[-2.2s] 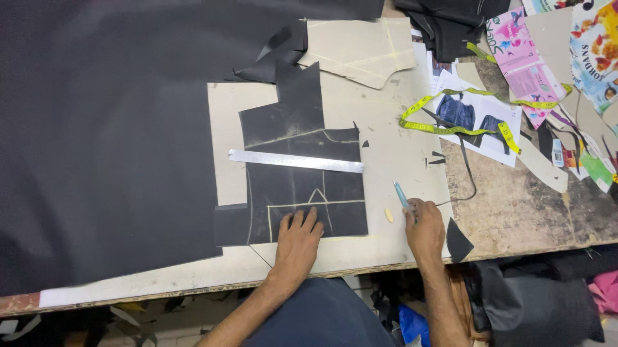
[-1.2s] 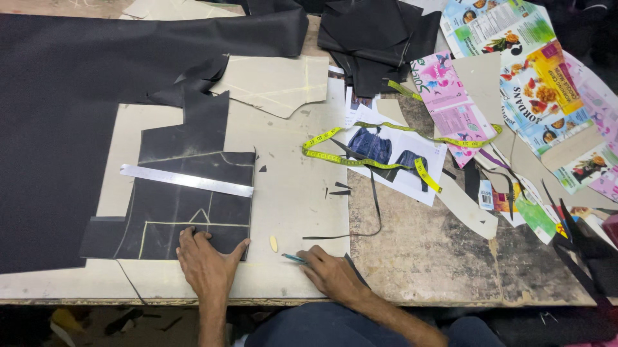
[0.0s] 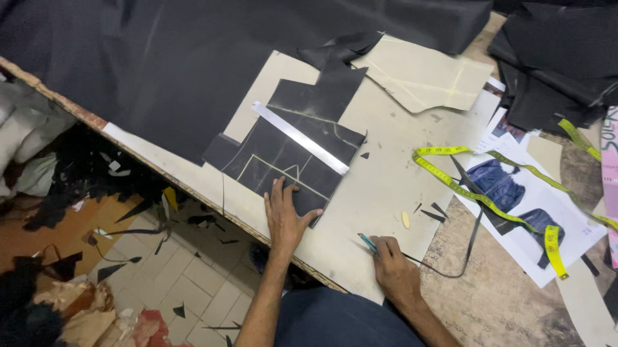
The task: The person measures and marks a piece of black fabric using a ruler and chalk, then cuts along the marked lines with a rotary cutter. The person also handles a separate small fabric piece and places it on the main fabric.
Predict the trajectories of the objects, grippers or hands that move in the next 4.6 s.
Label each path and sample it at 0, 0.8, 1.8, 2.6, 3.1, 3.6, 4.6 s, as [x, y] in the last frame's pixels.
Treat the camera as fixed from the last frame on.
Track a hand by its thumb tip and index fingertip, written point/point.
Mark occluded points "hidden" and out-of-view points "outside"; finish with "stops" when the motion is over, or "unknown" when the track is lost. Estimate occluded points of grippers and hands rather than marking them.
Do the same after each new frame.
teal cutter knife: [369, 243] [325, 192] [312, 179] [314, 189] [324, 185] [339, 194] [271, 160]
left hand: [321, 213]/[294, 189] [311, 205]/[296, 186] [305, 194]/[311, 157] [306, 195]/[314, 155] [306, 194]/[314, 156] [304, 196]/[313, 157] [281, 182]/[261, 162]
right hand: [372, 254]/[372, 240] [324, 204]/[328, 183] [310, 184]/[310, 169] [311, 193]/[310, 177] [330, 194]/[320, 180] [351, 203]/[334, 190] [274, 165]/[266, 154]

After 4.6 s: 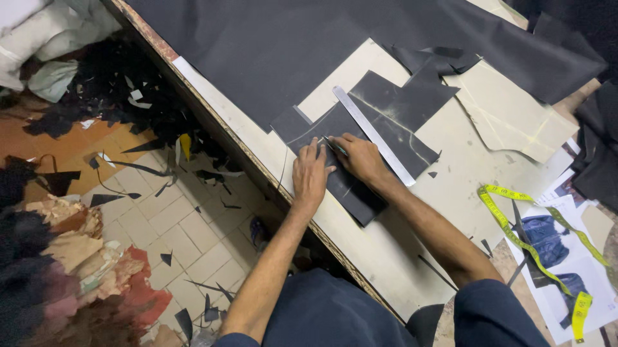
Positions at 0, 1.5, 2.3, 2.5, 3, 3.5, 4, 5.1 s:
teal cutter knife: [335, 146] [363, 164] [376, 162] [374, 167] [361, 182] [357, 210] [314, 151] [364, 227]
left hand: [334, 170]/[323, 144] [341, 170]/[344, 148] [356, 178]/[346, 147] [354, 179]/[350, 149] [351, 176]/[358, 152] [327, 143]/[344, 143] [341, 136]/[354, 147] [323, 140]/[333, 161]
right hand: [336, 151]/[332, 138] [384, 164]/[356, 157] [396, 167]/[376, 158] [389, 171]/[373, 163] [359, 186]/[361, 175] [351, 216]/[357, 202] [310, 149]/[323, 143] [352, 220]/[365, 224]

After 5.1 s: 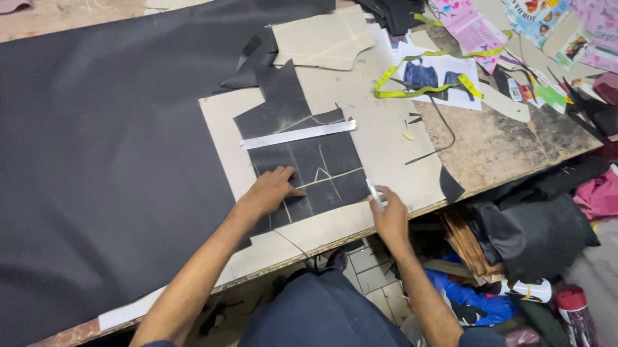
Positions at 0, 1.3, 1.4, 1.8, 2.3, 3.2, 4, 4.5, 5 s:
teal cutter knife: [375, 194] [435, 186] [447, 186] [421, 179] [418, 183] [450, 167] [444, 160] stops
rectangular black fabric piece: [326, 195] [366, 202] [364, 202] [364, 204] [364, 208] [367, 204] [369, 207] [365, 206] [368, 200]
left hand: [281, 194]/[305, 193] [404, 197]/[409, 179] [403, 197]/[409, 180] [402, 196]/[412, 179] [402, 195]/[409, 175] [399, 191]/[398, 172] [345, 216]/[329, 202] [329, 201]/[327, 204] [336, 199]/[335, 195]
right hand: [366, 200]/[371, 192] [428, 189]/[432, 187] [443, 194]/[442, 189] [418, 188]/[419, 176] [416, 191]/[415, 179] [446, 175]/[447, 162] [405, 190]/[404, 172] [399, 191]/[402, 182] [396, 190]/[403, 181]

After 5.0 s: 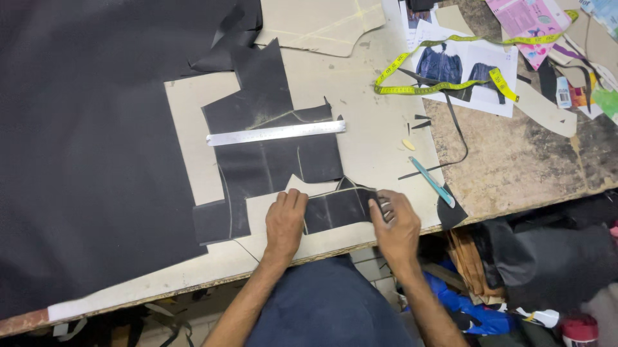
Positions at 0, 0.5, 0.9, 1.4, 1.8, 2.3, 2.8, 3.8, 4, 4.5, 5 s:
steel ruler: [276, 133] [276, 133] [276, 133] [276, 133] [276, 133] [276, 133] [276, 133] [287, 125] [306, 107] [400, 66] [399, 71]
rectangular black fabric piece: [343, 207] [333, 203] [329, 210] [328, 209] [328, 209] [330, 209] [332, 210] [417, 178] [413, 177] [409, 180] [407, 177]
left hand: [303, 206]/[302, 201] [316, 209]/[316, 210] [312, 205]/[312, 210] [310, 205]/[309, 207] [310, 203]/[308, 206] [309, 203]/[307, 208] [310, 203]/[307, 208] [278, 131]/[282, 116] [297, 118]/[300, 104] [401, 103]/[398, 73] [280, 176]/[264, 145]
right hand: [371, 205]/[380, 196] [318, 223]/[324, 208] [351, 216]/[339, 201] [349, 215]/[339, 202] [344, 213]/[346, 192] [350, 217]/[348, 194] [351, 220]/[350, 193] [461, 177]/[460, 171] [453, 180]/[458, 176] [449, 185]/[459, 180] [447, 183]/[454, 178]

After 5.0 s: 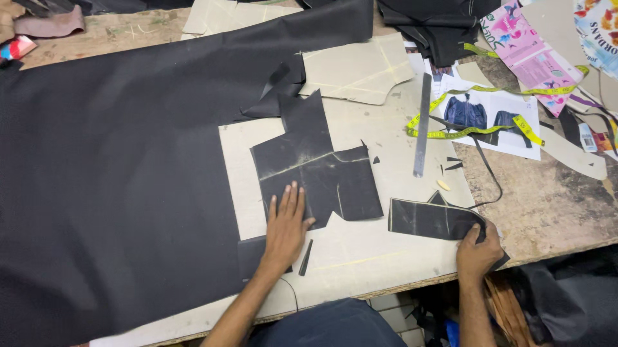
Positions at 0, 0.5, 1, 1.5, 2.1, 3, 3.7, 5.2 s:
rectangular black fabric piece: [436, 220] [446, 221] [383, 295] [365, 271] [316, 191] stops
left hand: [317, 217]/[302, 188] [304, 182]/[289, 152] [338, 235]/[368, 246] [327, 248]/[354, 258] [283, 194]/[275, 178] [270, 192]/[269, 188] [269, 192]/[267, 187] [264, 189]/[264, 184]
right hand: [478, 226]/[484, 222] [492, 221]/[496, 214] [430, 294]/[409, 274] [413, 250]/[394, 253] [371, 190]/[354, 188] [361, 189]/[361, 179] stops

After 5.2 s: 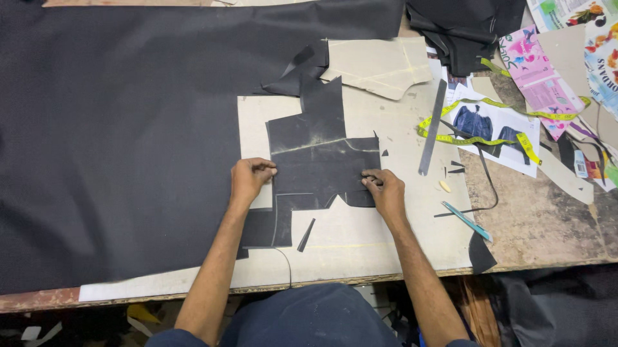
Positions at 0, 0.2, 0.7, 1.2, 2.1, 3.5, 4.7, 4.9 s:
teal cutter knife: [467, 222] [467, 222] [467, 222] [467, 222] [467, 223] [362, 174] [376, 243] [383, 212]
left hand: [271, 169]/[272, 164] [264, 166]/[264, 159] [273, 174]/[271, 157] [301, 178]/[321, 159] [312, 191]/[353, 172] [316, 199]/[356, 172] [320, 195]/[360, 173] [322, 193]/[360, 170]
right hand: [364, 182]/[365, 172] [363, 181]/[365, 173] [363, 182]/[365, 175] [364, 184]/[365, 175] [459, 229]/[459, 220] [363, 191]/[362, 172] [374, 258]/[375, 235] [384, 229]/[382, 210]

